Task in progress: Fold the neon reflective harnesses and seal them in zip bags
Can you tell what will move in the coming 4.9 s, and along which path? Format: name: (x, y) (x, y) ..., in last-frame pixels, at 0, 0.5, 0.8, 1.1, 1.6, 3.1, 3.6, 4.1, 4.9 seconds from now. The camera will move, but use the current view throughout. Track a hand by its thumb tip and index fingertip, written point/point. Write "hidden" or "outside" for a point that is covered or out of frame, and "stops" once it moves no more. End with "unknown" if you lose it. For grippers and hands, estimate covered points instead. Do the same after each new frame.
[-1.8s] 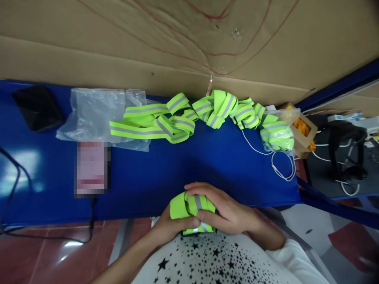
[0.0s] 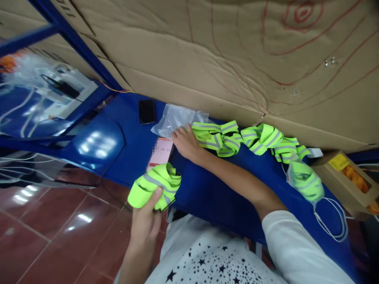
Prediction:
rolled neon reflective harness: (155, 188) (170, 176) (188, 181) (192, 192) (196, 192) (217, 184) (214, 176) (216, 177) (222, 178)
clear zip bag: (176, 126) (230, 180) (234, 175) (234, 174) (239, 173) (247, 182) (241, 165) (236, 175) (231, 167)
left hand: (163, 184)/(157, 172) (178, 176)/(175, 165) (194, 182)/(191, 171) (197, 196)/(197, 184) (201, 191)/(201, 182) (227, 191)/(222, 180) (223, 177)/(217, 166) (223, 184)/(211, 170) (222, 190)/(217, 174)
right hand: (174, 138)/(171, 138) (257, 179)/(267, 168) (217, 191)/(222, 186) (222, 188)/(220, 188) (223, 193)/(224, 185) (237, 197)/(234, 194) (237, 185)/(235, 182) (226, 193)/(228, 192) (228, 200)/(226, 201)

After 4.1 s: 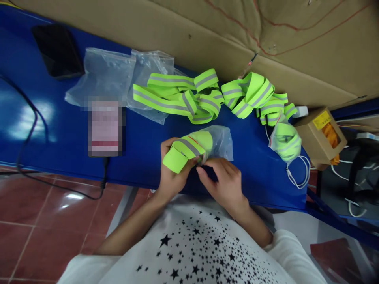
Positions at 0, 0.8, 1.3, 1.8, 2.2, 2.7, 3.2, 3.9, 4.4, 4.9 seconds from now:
rolled neon reflective harness: (188, 151) (196, 150) (202, 157) (226, 158) (230, 159) (230, 192) (226, 206) (219, 183) (214, 165) (213, 163)
clear zip bag: (213, 145) (207, 137) (213, 141) (227, 178) (212, 175) (214, 187) (216, 199) (217, 185) (214, 166) (207, 163)
left hand: (197, 158)/(181, 143) (198, 164)/(189, 147) (202, 164)/(201, 139) (222, 184)/(224, 124) (225, 173)/(229, 160) (225, 200)/(231, 179) (224, 217)/(232, 195) (233, 188)/(224, 174) (232, 165)/(224, 149) (228, 144)/(224, 143)
right hand: (201, 167)/(203, 166) (203, 177)/(198, 180) (211, 172)/(211, 156) (219, 162)/(226, 147) (231, 165)/(237, 136) (237, 197)/(228, 191) (236, 218)/(226, 209) (229, 181)/(221, 175) (218, 191)/(211, 176) (233, 157)/(228, 149)

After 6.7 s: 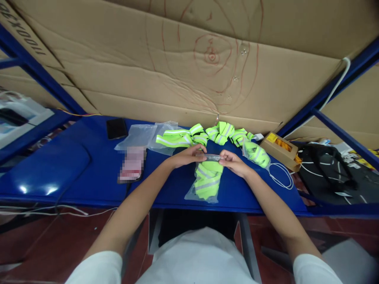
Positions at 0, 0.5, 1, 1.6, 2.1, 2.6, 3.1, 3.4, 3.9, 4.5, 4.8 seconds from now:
rolled neon reflective harness: (208, 179) (205, 166) (210, 148) (212, 153) (214, 158) (216, 163) (217, 161) (217, 158) (217, 159) (231, 154) (220, 159)
clear zip bag: (205, 180) (203, 166) (209, 148) (211, 152) (212, 157) (214, 162) (215, 161) (215, 158) (215, 159) (229, 153) (218, 157)
left hand: (208, 158)/(205, 155) (208, 152)/(210, 150) (208, 154)/(210, 156) (212, 156)/(215, 157) (215, 158)/(218, 161) (217, 164)/(221, 167) (218, 164)/(222, 167) (215, 159)/(218, 165) (216, 162)/(216, 168) (213, 158)/(213, 162) (205, 147)/(204, 151)

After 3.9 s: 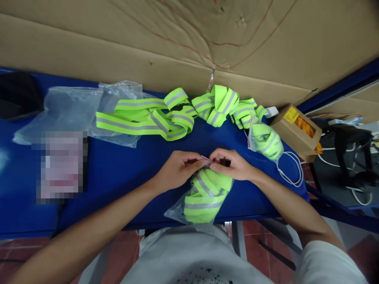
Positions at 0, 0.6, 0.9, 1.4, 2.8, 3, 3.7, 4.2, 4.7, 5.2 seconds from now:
rolled neon reflective harness: (207, 195) (229, 223) (202, 219) (203, 201) (258, 171) stops
clear zip bag: (202, 193) (218, 213) (196, 207) (197, 195) (249, 169) stops
neon reflective harness with black buckle: (151, 116) (151, 116) (151, 116) (151, 116) (171, 137) (168, 139) (186, 144) (180, 140) (184, 128) (188, 148)
left hand: (207, 162)/(208, 168) (203, 157)/(203, 159) (189, 139)/(188, 142) (193, 142)/(189, 141) (177, 125)/(188, 112) (179, 114)/(183, 106) (169, 32)/(171, 95) (184, 50)/(175, 31) outside/(156, 1) unknown
right hand: (210, 166)/(211, 165) (212, 160)/(211, 162) (214, 153)/(212, 152) (215, 148)/(213, 147) (183, 119)/(191, 114) (183, 122)/(188, 112) (198, 88)/(192, 76) (228, 34)/(214, 22) (219, 84)/(219, 52) (222, 60)/(217, 57)

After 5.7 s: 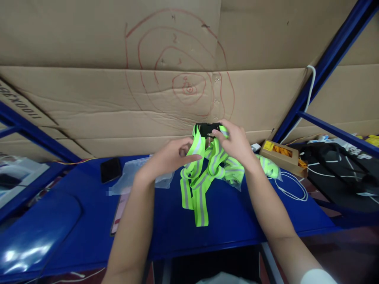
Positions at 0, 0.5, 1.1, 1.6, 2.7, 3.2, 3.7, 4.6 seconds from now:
neon reflective harness with black buckle: (202, 166) (205, 151) (201, 165) (199, 163) (178, 137) (178, 157) (187, 182) (159, 192)
left hand: (202, 154)/(194, 153) (194, 153)/(191, 149) (199, 147)/(200, 136) (184, 136)/(182, 132) unknown
right hand: (213, 131)/(211, 127) (224, 120)/(222, 114) (202, 140)/(200, 140) (220, 129)/(222, 132) (298, 124)/(304, 117) (299, 125)/(303, 116) (300, 115)/(293, 120) (194, 162)/(194, 171)

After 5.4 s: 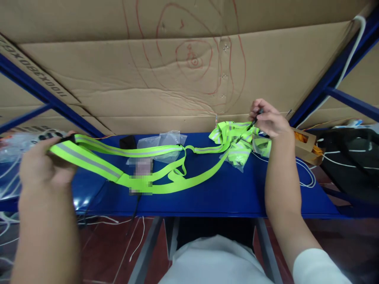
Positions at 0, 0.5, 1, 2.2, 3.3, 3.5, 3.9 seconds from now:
neon reflective harness with black buckle: (175, 166) (182, 156) (187, 154) (194, 154) (191, 140) (189, 144) (194, 144)
left hand: (70, 138)/(58, 140) (64, 123)/(44, 127) (154, 91)/(154, 75) (197, 127)/(219, 115) (204, 118)/(186, 80) (183, 121)/(192, 84) (206, 117)/(206, 117)
right hand: (255, 117)/(257, 107) (289, 98)/(290, 88) (234, 119)/(236, 104) (212, 142)/(202, 112) (206, 112)/(204, 112) (206, 110)/(205, 116) (206, 113)/(210, 112)

